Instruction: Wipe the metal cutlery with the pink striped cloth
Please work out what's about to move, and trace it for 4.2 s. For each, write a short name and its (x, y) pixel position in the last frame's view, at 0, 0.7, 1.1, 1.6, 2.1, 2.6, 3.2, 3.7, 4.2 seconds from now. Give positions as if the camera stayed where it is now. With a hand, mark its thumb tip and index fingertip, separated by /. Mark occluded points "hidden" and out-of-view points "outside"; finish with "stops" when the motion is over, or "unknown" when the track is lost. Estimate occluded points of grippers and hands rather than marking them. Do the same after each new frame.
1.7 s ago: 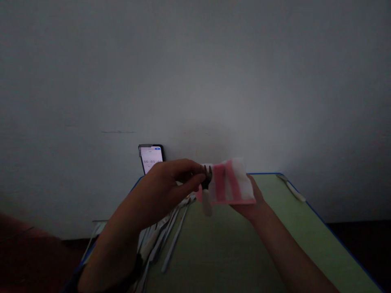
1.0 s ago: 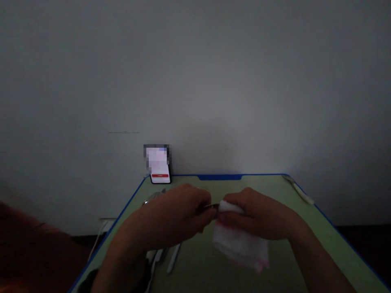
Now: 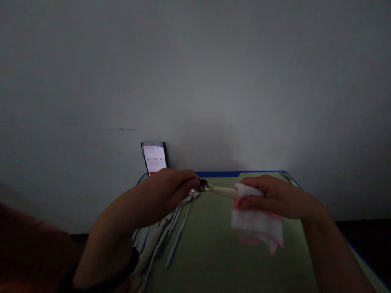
pink and white striped cloth: (257, 220) (250, 221) (244, 228) (247, 219) (248, 213) (233, 215) stops
white-handled fork: (217, 190) (229, 184) (227, 187) (225, 190) (217, 185) (219, 176) (229, 175) (283, 182) (282, 183)
left hand: (198, 182)/(201, 192) (224, 181)/(221, 190) (236, 191)/(222, 202) (222, 182)/(215, 198) (209, 179)/(205, 192) (208, 172)/(202, 180) (233, 179)/(231, 174) (234, 185)/(232, 187) (239, 210)/(239, 208)
right hand: (240, 206)/(242, 207) (234, 198)/(236, 206) (228, 202)/(223, 210) (232, 200)/(239, 211) (238, 197)/(241, 203) (235, 193)/(232, 171) (234, 184)/(233, 185) (288, 192)/(278, 181) (287, 184)/(285, 183)

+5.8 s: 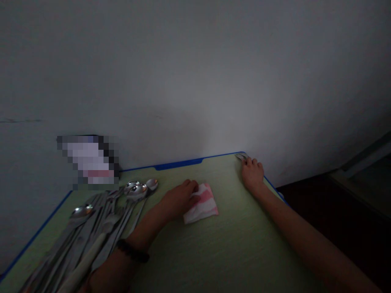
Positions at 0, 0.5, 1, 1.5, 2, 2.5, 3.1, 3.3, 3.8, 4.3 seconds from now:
pink and white striped cloth: (202, 203) (205, 201) (169, 202) (165, 207) (176, 183) (213, 182) (204, 178) (205, 182) (212, 201) (195, 188)
white-handled fork: (99, 242) (99, 242) (99, 242) (97, 250) (111, 249) (158, 220) (178, 213) (170, 211) (181, 225) (176, 219)
left hand: (198, 198)/(197, 195) (198, 196)/(197, 192) (111, 210)/(109, 214) (112, 233)/(98, 240) (122, 224)/(112, 239) (168, 209)/(162, 204) (175, 220)/(178, 221) (168, 219)/(174, 216) (177, 236)/(183, 237) (174, 230)/(182, 225)
right hand: (246, 166)/(244, 163) (234, 173)/(229, 165) (166, 214)/(164, 193) (165, 226)/(148, 199) (177, 184)/(172, 178) (210, 177)/(206, 177) (205, 173)/(199, 175) (206, 172)/(201, 173) (201, 184)/(200, 189) (194, 186)/(192, 187)

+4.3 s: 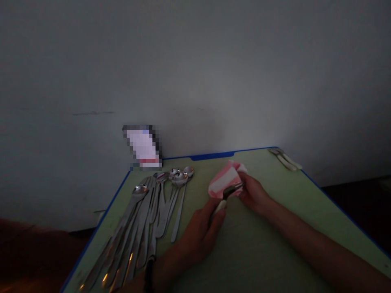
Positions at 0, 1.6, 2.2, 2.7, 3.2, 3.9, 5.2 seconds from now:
pink and white striped cloth: (226, 179) (226, 181) (225, 188) (221, 190) (225, 184) (222, 186) (225, 183)
white-handled fork: (222, 203) (219, 195) (221, 202) (221, 202) (221, 201) (226, 193) (223, 204)
left hand: (224, 212)/(228, 209) (223, 202)/(222, 213) (223, 205)/(225, 214) (224, 205)/(225, 215) (223, 209)/(229, 199) (226, 210)/(224, 221) (227, 212)/(222, 223)
right hand: (233, 175)/(232, 176) (230, 185)/(223, 186) (230, 195)/(228, 188) (231, 179)/(221, 189) (231, 177)/(229, 184) (229, 181)/(223, 185) (229, 178)/(226, 182)

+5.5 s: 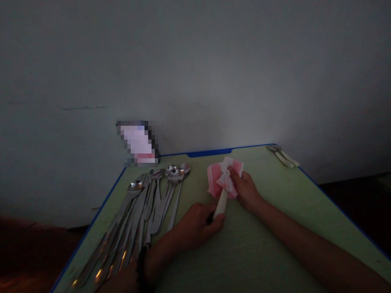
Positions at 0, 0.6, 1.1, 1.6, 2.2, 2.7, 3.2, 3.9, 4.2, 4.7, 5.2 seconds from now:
pink and white striped cloth: (224, 177) (218, 183) (224, 176) (223, 177) (221, 180) (223, 181) (224, 183) (225, 181) (224, 183) stops
white-handled fork: (222, 199) (220, 191) (225, 200) (219, 194) (222, 202) (215, 196) (215, 197) (217, 198) (214, 200) (214, 198) (214, 197)
left hand: (224, 217)/(218, 226) (220, 202)/(218, 217) (227, 216)/(217, 227) (220, 201)/(218, 214) (226, 215)/(219, 226) (220, 201)/(222, 203) (221, 203)/(226, 196) (223, 205)/(229, 196) (222, 207)/(228, 198) (222, 203)/(223, 199) (218, 202)/(215, 193)
right hand: (229, 170)/(227, 177) (224, 179)/(219, 180) (229, 171)/(224, 175) (227, 172)/(224, 175) (225, 176)/(221, 178) (225, 176)/(223, 177) (222, 182)/(221, 176) (228, 172)/(230, 183) (224, 178)/(224, 182) (224, 179)/(222, 182) (228, 186)/(221, 183)

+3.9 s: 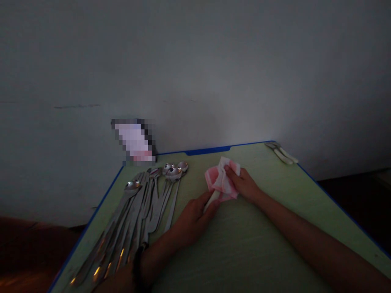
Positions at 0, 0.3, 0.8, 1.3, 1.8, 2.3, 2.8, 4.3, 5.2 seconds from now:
pink and white striped cloth: (223, 179) (222, 181) (222, 182) (222, 184) (221, 183) (220, 181) (228, 172) (226, 173) (219, 200)
white-handled fork: (214, 196) (212, 198) (211, 196) (211, 195) (210, 198) (208, 196) (215, 185) (199, 181) (201, 185)
left hand: (220, 203)/(226, 194) (219, 205)/(225, 196) (219, 201)/(221, 197) (215, 200)/(212, 191) (216, 203)/(220, 201) (212, 199)/(215, 199) (210, 197)/(212, 196) (211, 191)/(196, 173) (206, 190)/(195, 168)
right hand: (226, 169)/(227, 180) (222, 176)/(222, 180) (222, 177)/(220, 180) (226, 184)/(219, 181) (222, 182)/(220, 181) (220, 176)/(223, 182) (235, 160)/(225, 163) (237, 166)/(226, 160) (220, 202)/(213, 191)

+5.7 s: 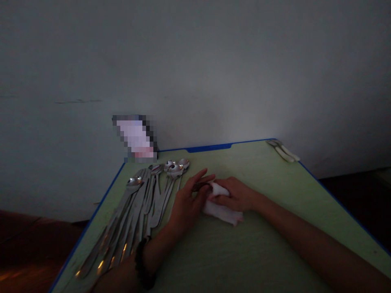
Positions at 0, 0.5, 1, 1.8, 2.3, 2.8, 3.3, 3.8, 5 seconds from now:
pink and white striped cloth: (221, 205) (237, 203) (234, 213) (234, 211) (233, 173) (225, 184) (250, 181) (240, 196) (233, 191)
white-handled fork: (206, 186) (216, 189) hidden hidden (209, 133) (195, 158) (202, 152) (205, 168) (199, 168)
left hand: (209, 187)/(207, 171) (213, 194)/(215, 196) (211, 199)/(212, 204) (213, 197)/(212, 206) (212, 141)/(201, 158) (189, 161)/(189, 174) (188, 163)/(192, 144) (214, 177)/(209, 172) (198, 168)/(193, 181)
right hand: (212, 201)/(211, 194) (226, 196)/(227, 194) (220, 205)/(223, 203) (223, 208)/(223, 206) (218, 154)/(220, 163) (209, 176)/(216, 180) (227, 166)/(232, 173) (220, 188)/(220, 186) (214, 179)/(213, 181)

